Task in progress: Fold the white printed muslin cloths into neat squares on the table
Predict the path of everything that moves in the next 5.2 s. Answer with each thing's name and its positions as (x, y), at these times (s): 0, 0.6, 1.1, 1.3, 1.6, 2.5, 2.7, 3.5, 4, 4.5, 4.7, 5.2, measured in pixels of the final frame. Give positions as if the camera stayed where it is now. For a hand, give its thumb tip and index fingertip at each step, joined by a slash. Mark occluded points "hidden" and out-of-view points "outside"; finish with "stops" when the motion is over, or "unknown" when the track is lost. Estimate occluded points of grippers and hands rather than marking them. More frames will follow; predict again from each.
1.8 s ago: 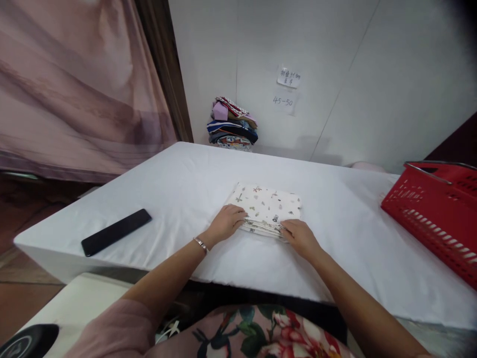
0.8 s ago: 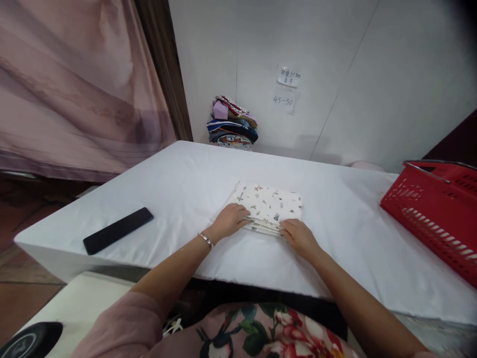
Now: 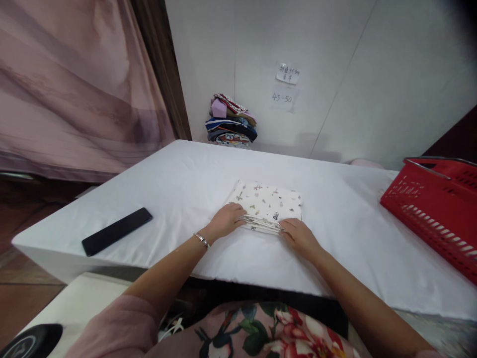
left hand: (246, 221)/(248, 216) (242, 217)/(253, 214) (243, 215)/(251, 207) (246, 212)/(250, 202) (246, 209)/(251, 201) (235, 217)/(247, 213) (228, 215)/(241, 212) (234, 219)/(240, 214) (232, 221)/(240, 216) (234, 224)/(242, 218) (237, 226)/(244, 219) (253, 223)/(257, 218)
right hand: (282, 232)/(278, 226) (283, 229)/(277, 224) (281, 231)/(276, 222) (281, 229)/(277, 221) (285, 230)/(278, 218) (293, 229)/(279, 216) (293, 230)/(279, 219) (294, 234)/(281, 222) (293, 241)/(281, 228) (305, 231)/(291, 219) (305, 236)/(294, 223) (317, 229)/(314, 226)

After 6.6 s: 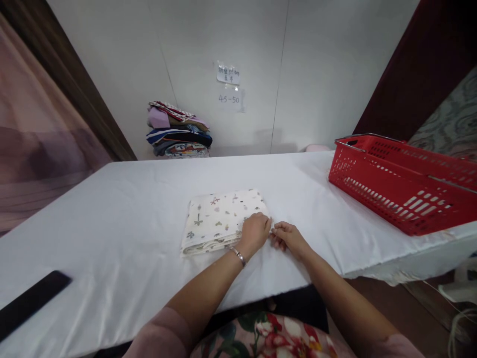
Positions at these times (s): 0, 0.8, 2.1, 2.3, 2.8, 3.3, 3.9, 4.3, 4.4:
left hand: (269, 219)/(267, 226) (268, 232)/(268, 230) (266, 230)/(269, 227) (266, 232)/(268, 229) (266, 236)/(270, 227) (261, 225)/(263, 217) (260, 227)/(265, 217) (263, 229)/(267, 222) (266, 232)/(268, 226)
right hand: (272, 230)/(274, 232) (276, 232)/(274, 228) (273, 230)/(275, 234) (273, 231)/(275, 235) (272, 230)/(276, 235) (271, 230)/(276, 236) (269, 227)/(275, 228) (274, 224)/(274, 221) (276, 221)/(274, 218)

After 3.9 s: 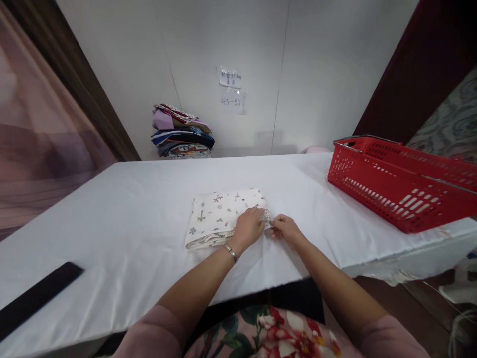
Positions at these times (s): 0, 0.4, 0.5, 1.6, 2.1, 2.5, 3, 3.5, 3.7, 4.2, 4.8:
left hand: (260, 222)/(265, 213) (264, 225)/(268, 218) (267, 227)/(269, 222) (240, 238)/(242, 231) (190, 249)/(190, 238) (187, 243)/(193, 230) (181, 251)/(190, 238) (200, 234)/(207, 233) (200, 237)/(204, 240) (211, 233)/(213, 223) (218, 222)/(215, 211)
right hand: (270, 222)/(275, 224) (274, 219)/(274, 217) (276, 216)/(274, 214) (269, 222)/(271, 217) (268, 223)/(270, 218) (267, 225)/(270, 218) (266, 230)/(269, 217) (267, 228)/(271, 215) (267, 229)/(271, 216) (256, 226)/(254, 210) (237, 236)/(238, 220)

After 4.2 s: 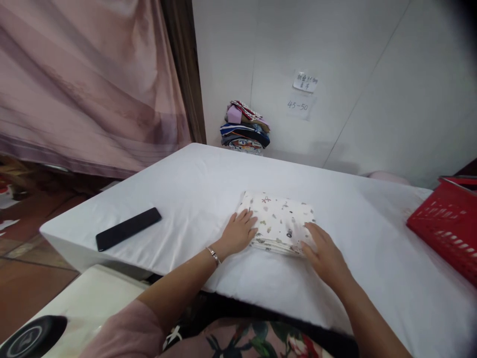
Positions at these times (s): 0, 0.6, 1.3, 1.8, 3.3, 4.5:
left hand: (256, 228)/(258, 219) (264, 220)/(262, 208) (265, 219)/(262, 210) (266, 207)/(262, 196) (264, 231)/(266, 226) (271, 240)/(270, 240)
right hand: (305, 242)/(305, 224) (279, 243)/(281, 226) (286, 223)/(289, 212) (284, 221)/(288, 210) (293, 241)/(286, 232) (290, 247)/(285, 242)

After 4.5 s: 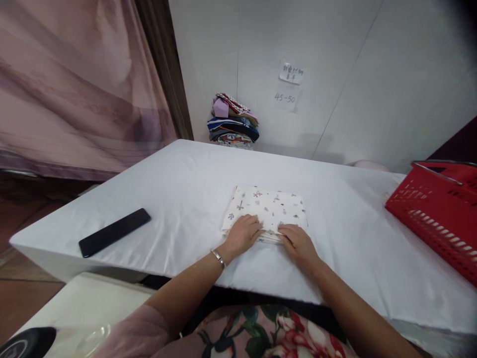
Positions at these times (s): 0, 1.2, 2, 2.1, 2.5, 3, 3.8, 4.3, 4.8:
left hand: (264, 231)/(263, 231) (251, 222)/(249, 227) (248, 222)/(249, 214) (250, 220)/(250, 214) (253, 212)/(249, 201) (252, 206)/(246, 196) (244, 193)/(235, 188) (244, 184)/(236, 178) (241, 198)/(234, 192)
right hand: (282, 236)/(277, 232) (275, 247)/(265, 233) (289, 236)/(289, 222) (289, 237)/(289, 224) (289, 235)/(288, 224) (286, 217)/(288, 208) (293, 208)/(301, 197) (293, 197)/(301, 187) (298, 211)/(299, 203)

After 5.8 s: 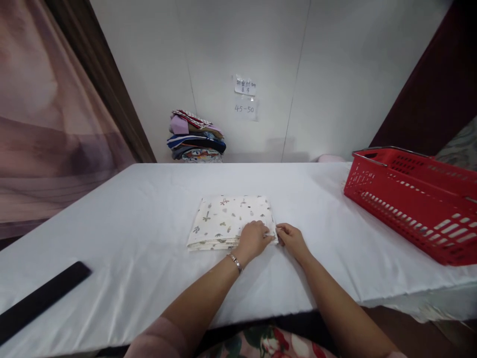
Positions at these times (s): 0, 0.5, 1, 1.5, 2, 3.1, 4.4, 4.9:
right hand: (277, 230)/(275, 230) (277, 232)/(276, 224) (277, 230)/(277, 232) (276, 231)/(277, 229) (278, 231)/(277, 228) (277, 227)/(276, 225) (267, 213)/(271, 217) (267, 207)/(270, 213)

